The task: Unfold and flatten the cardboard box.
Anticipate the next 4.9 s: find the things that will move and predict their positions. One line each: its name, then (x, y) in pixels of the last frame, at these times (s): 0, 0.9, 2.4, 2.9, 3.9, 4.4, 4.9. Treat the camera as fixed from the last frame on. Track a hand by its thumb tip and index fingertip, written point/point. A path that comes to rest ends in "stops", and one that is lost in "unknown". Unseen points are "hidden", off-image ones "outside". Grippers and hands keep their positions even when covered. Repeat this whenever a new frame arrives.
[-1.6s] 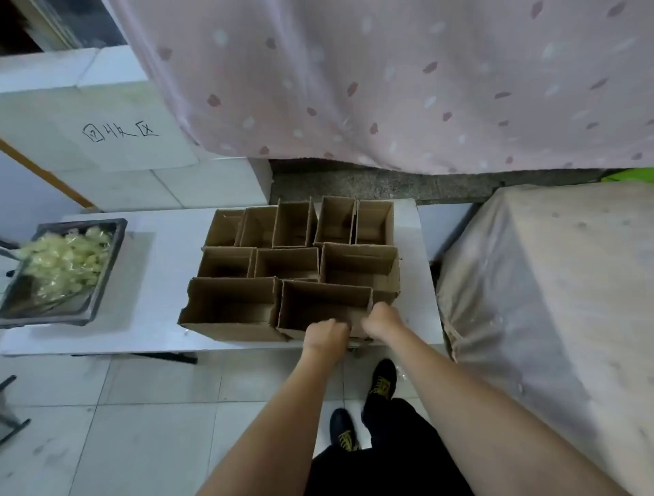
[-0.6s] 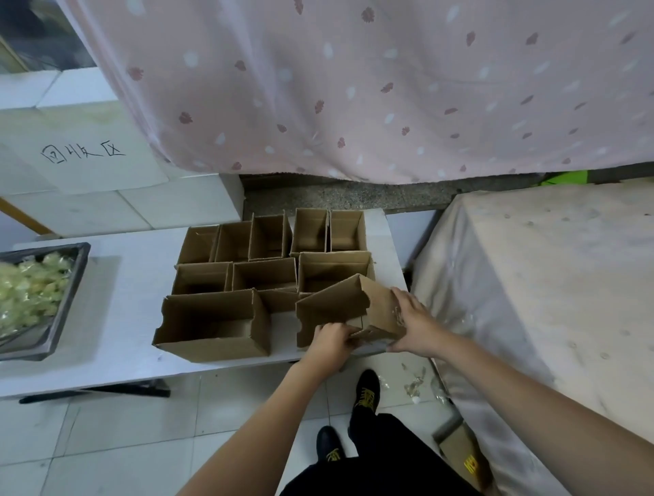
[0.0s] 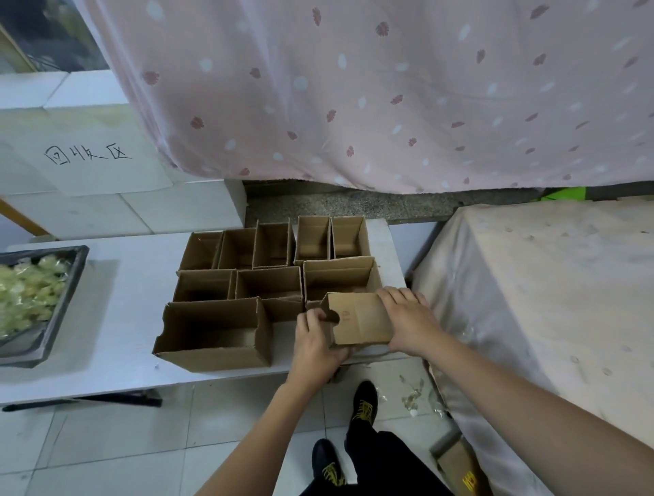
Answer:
brown cardboard box with white label: (355, 320) (353, 298) (358, 303) (356, 307) (358, 309) stops
left hand: (355, 347)/(327, 313) (362, 316)/(347, 280) (379, 316)/(356, 281) (377, 317)/(356, 287) (381, 324)/(357, 285) stops
right hand: (386, 344)/(377, 288) (374, 318)/(363, 265) (372, 290)/(368, 285) (368, 298)/(367, 294) (368, 300)/(364, 296) (384, 298)/(383, 299) (401, 306)/(399, 303)

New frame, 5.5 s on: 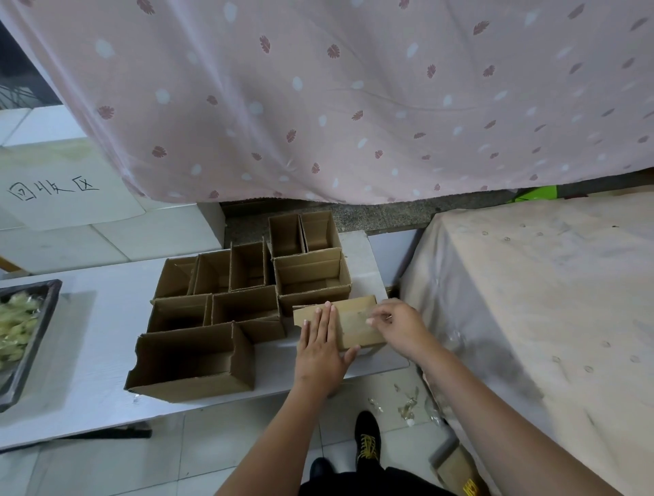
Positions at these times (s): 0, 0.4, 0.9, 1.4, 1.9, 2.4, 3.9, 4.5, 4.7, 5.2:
brown cardboard box with white label: (338, 326) (338, 326) (340, 324) (340, 321) (340, 320) (340, 321) (364, 313) (356, 321) stops
piece of clear packing tape: (370, 320) (366, 323) (377, 321) (395, 314) (393, 317) (394, 320) (368, 303) (363, 312) (362, 311) (367, 309)
left hand: (357, 343)/(330, 306) (357, 341)/(330, 305) (377, 331)/(353, 297) (376, 328)/(358, 294) (377, 326)/(359, 293) (376, 329)/(358, 295) (356, 348)/(333, 288) (343, 335)/(320, 295) (354, 331)/(341, 297) (363, 334)/(340, 302)
right hand: (369, 319)/(366, 317) (371, 322)/(357, 314) (373, 322)/(371, 325) (401, 308)/(395, 294) (398, 312)/(400, 310) (404, 322)/(400, 321) (374, 301)/(373, 302) (368, 309)/(354, 290) (367, 307)/(356, 307) (376, 311)/(371, 308)

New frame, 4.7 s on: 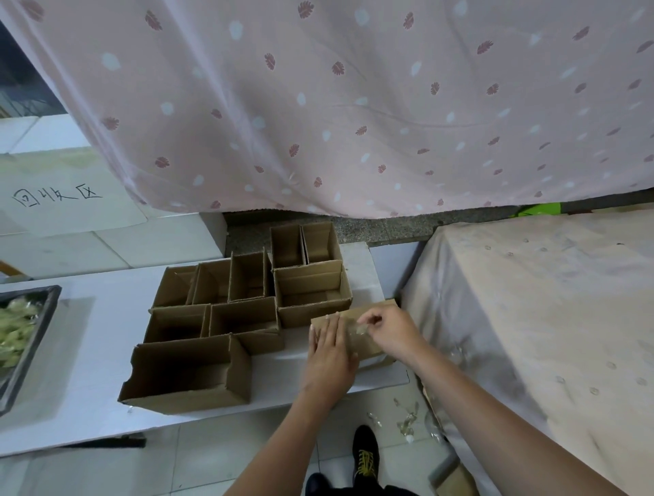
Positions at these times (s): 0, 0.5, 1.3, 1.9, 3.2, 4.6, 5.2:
brown cardboard box with white label: (354, 335) (357, 334) (357, 336) (357, 337) (360, 338) (357, 342) (389, 329)
piece of clear packing tape: (362, 327) (367, 325) (382, 323) (395, 323) (408, 325) (414, 316) (390, 306)
left hand: (353, 347)/(341, 312) (363, 350)/(340, 317) (361, 349)/(343, 316) (355, 353)/(337, 318) (355, 352)/(339, 318) (388, 350)/(382, 292) (383, 344)/(363, 289)
right hand: (367, 323)/(356, 323) (376, 327)/(371, 324) (382, 325)/(369, 306) (392, 326)/(402, 321) (408, 322)/(415, 319) (410, 323)/(413, 314) (381, 312)/(376, 284)

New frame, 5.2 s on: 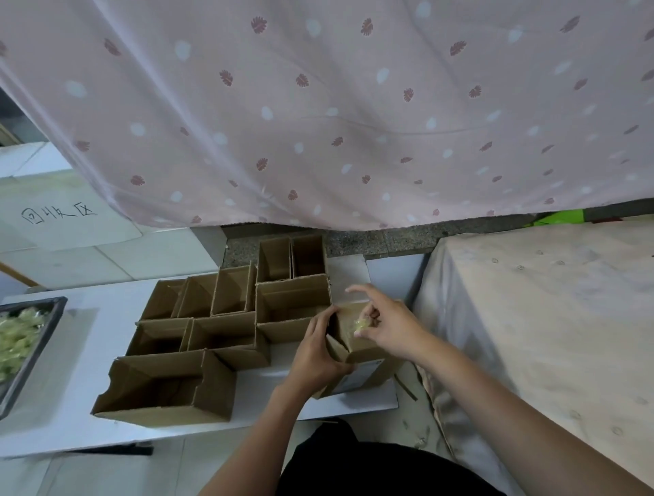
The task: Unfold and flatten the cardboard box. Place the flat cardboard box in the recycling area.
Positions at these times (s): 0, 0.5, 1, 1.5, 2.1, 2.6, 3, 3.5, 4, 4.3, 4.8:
brown cardboard box with white label: (363, 350) (358, 345) (352, 340) (352, 342) (350, 340) (352, 342) stops
piece of clear packing tape: (362, 325) (360, 324) (354, 324) (359, 338) (369, 326) (377, 318) (339, 300) (202, 307) (38, 363) outside outside
left hand: (357, 367)/(338, 306) (345, 369)/(332, 317) (361, 346)/(331, 309) (366, 345)/(335, 311) (367, 346)/(336, 310) (364, 347)/(338, 311) (319, 323)/(303, 300) (169, 335)/(158, 325) outside outside outside
right hand: (353, 332)/(347, 301) (355, 337)/(360, 319) (350, 336)/(342, 312) (354, 344)/(359, 332) (356, 330)/(356, 323) (358, 317)/(356, 307) (328, 306)/(336, 285) (197, 315)/(190, 295) (31, 369)/(26, 359) outside outside

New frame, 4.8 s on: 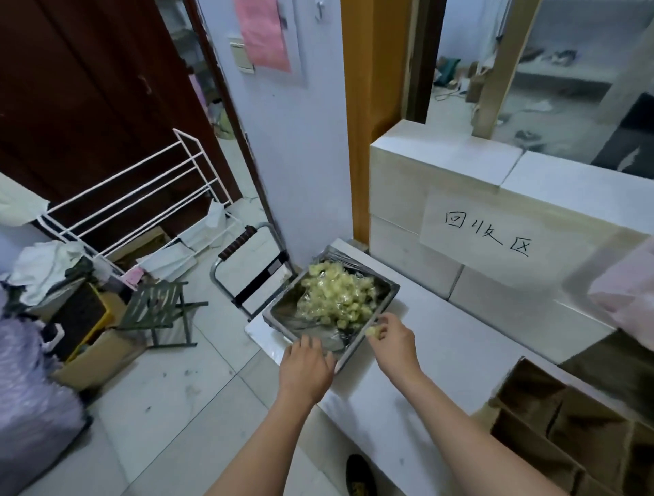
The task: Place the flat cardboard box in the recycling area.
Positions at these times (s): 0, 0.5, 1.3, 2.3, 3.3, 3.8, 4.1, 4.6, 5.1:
piece of clear packing tape: (373, 331) (370, 305) (363, 292) hidden hidden hidden hidden hidden hidden
left hand: (327, 349)/(317, 348) (320, 313)/(310, 306) (318, 270)/(314, 267) (389, 316)/(384, 307) (529, 480)/(524, 448) outside outside outside outside
right hand: (371, 334)/(376, 322) (365, 307)/(372, 303) (373, 284)/(381, 283) (404, 322)/(430, 322) outside outside outside outside outside

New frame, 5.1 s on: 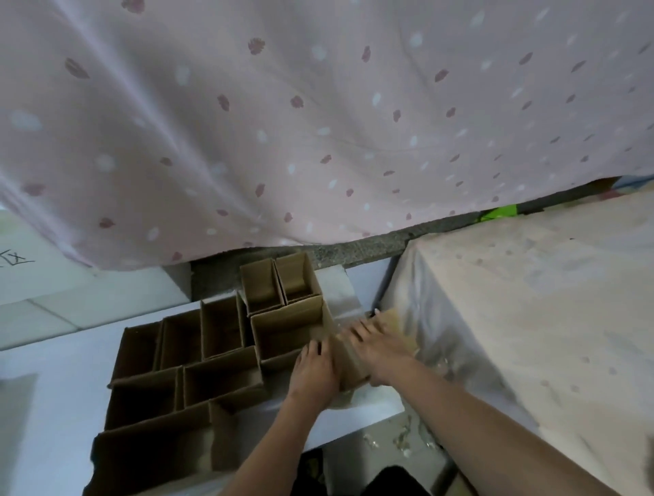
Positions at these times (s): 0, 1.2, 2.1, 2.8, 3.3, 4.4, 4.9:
brown cardboard box with white label: (366, 355) (320, 374) (344, 376) (360, 360) (356, 359) (358, 372) (349, 376)
left hand: (340, 371)/(328, 335) (346, 355)/(337, 337) (338, 358)/(335, 354) (372, 359)/(348, 355) (356, 369)/(356, 373) (349, 380)/(344, 383) (335, 383)/(329, 390)
right hand: (374, 378)/(344, 321) (384, 399)/(377, 326) (399, 383)/(392, 381) (379, 345)/(390, 346) (400, 342)/(398, 348) (368, 347)/(366, 348) (385, 354)/(394, 350)

